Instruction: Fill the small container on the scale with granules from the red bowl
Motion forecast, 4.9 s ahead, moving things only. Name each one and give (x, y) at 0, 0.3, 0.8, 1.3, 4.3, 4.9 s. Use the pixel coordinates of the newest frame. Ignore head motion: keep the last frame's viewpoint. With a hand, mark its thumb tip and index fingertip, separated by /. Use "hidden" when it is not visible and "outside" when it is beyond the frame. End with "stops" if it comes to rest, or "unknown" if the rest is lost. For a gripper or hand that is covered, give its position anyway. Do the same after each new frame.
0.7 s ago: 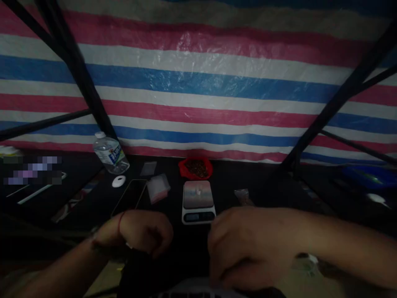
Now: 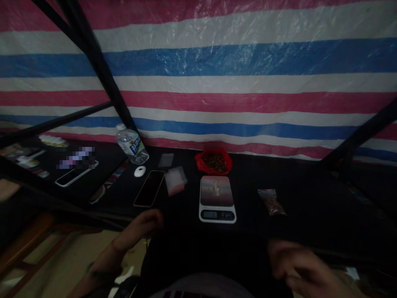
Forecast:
small clear zip bag: hidden hidden (178, 179) (194, 176) (221, 175) (219, 162)
left hand: (157, 223)/(160, 226) (183, 186)/(183, 184) (181, 189)/(181, 185) (194, 183)/(195, 185) unknown
right hand: (280, 282)/(272, 279) outside (215, 225)/(210, 227) (198, 193)/(194, 178) (234, 176)/(234, 175) (224, 165)/(222, 165)

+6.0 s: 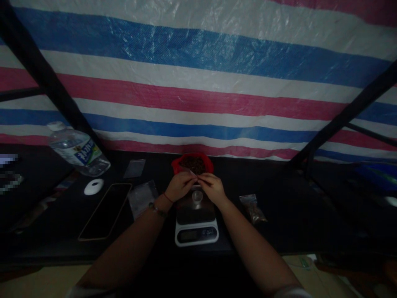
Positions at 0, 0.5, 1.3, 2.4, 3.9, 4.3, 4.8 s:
small clear plastic cup: (197, 199) (197, 199) (197, 199) (196, 200) (200, 173) (195, 171) (194, 169)
small clear zip bag: (197, 180) (197, 182) (193, 174) (177, 166) (180, 172) stops
left hand: (196, 180)/(198, 182) (195, 182)/(197, 185) (197, 185)/(198, 186) (182, 169)/(177, 161) (187, 179)/(187, 165) (185, 175)/(185, 167) (185, 172)/(184, 165)
right hand: (198, 181)/(195, 177) (199, 181)/(197, 184) (201, 181)/(193, 175) (197, 209)/(192, 194) (198, 178)/(199, 177) (193, 175)/(191, 172) (193, 174)/(189, 167)

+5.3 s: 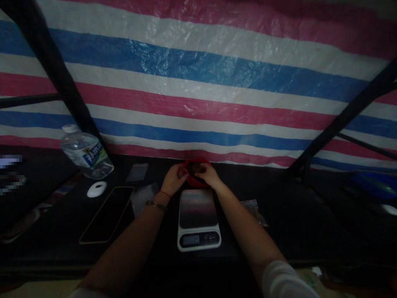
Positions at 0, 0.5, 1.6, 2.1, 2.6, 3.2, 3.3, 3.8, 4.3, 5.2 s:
small clear plastic cup: (200, 170) (202, 171) (202, 192) (201, 192) (197, 196) stops
right hand: (196, 175)/(196, 167) (199, 176)/(200, 168) (200, 200)/(196, 190) (199, 201)/(196, 184) (204, 189)/(197, 189) (211, 180)/(205, 180) (211, 179)/(206, 178) (197, 180)/(193, 178) (197, 178)/(196, 179) (204, 177)/(200, 174)

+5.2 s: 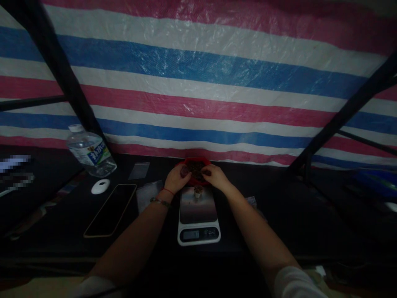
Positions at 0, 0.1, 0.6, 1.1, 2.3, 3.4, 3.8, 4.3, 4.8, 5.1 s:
small clear zip bag: (185, 171) (185, 171) (185, 170) (185, 170) (184, 171) (175, 166) (175, 166) (172, 166) (177, 168) (187, 170)
left hand: (191, 173)/(189, 168) (191, 174)/(189, 169) (191, 174)/(189, 168) (190, 174)/(189, 168) (189, 173)/(189, 166) (180, 167)/(178, 163) (180, 167)/(178, 163) (176, 165)/(174, 162) (185, 168)/(180, 162) (194, 175)/(189, 164)
right hand: (204, 175)/(200, 172) (204, 175)/(201, 173) (198, 188)/(194, 188) (197, 191)/(191, 190) (201, 198)/(199, 196) (191, 190)/(189, 191) (189, 176)/(189, 178) (172, 199)/(171, 201) (201, 168)/(202, 167) (197, 172)/(193, 172)

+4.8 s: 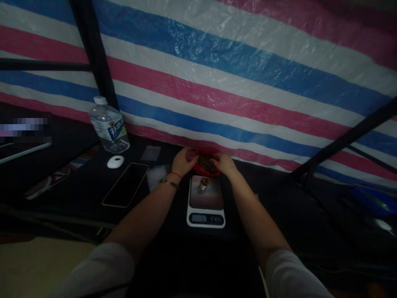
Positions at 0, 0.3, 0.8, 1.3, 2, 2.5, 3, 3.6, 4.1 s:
small clear plastic cup: (203, 184) (203, 184) (203, 184) (203, 184) (203, 184) (203, 184) (208, 180) (218, 168) (211, 168)
small clear zip bag: (190, 156) (200, 159) (204, 158) (209, 161) (210, 162) (205, 164) (196, 160) (203, 168) (203, 169)
left hand: (197, 157)/(193, 151) (206, 165)/(202, 154) (205, 167)/(199, 146) (198, 159)/(198, 148) (205, 168)/(210, 155) (207, 171)/(207, 157) (202, 166)/(199, 152) (209, 177)/(208, 162) (210, 177)/(209, 162)
right hand: (213, 160)/(213, 159) (211, 162)/(206, 161) (207, 162)/(203, 156) (214, 167)/(214, 157) (211, 169)/(213, 160) (216, 167)/(213, 168) (204, 188)/(204, 178) (212, 173)/(215, 161) (212, 172)/(211, 164)

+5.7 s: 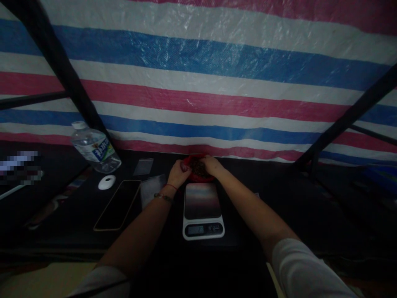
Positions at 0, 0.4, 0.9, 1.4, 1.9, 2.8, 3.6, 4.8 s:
small clear plastic cup: (203, 164) (197, 166) (198, 163) (202, 165) (204, 168) (204, 187) stops
right hand: (203, 165)/(198, 165) (197, 170)/(192, 169) (196, 170)/(194, 162) (200, 170)/(198, 161) (202, 174)/(200, 165) (202, 193)/(200, 178) (217, 177)/(209, 170) (203, 170)/(199, 171)

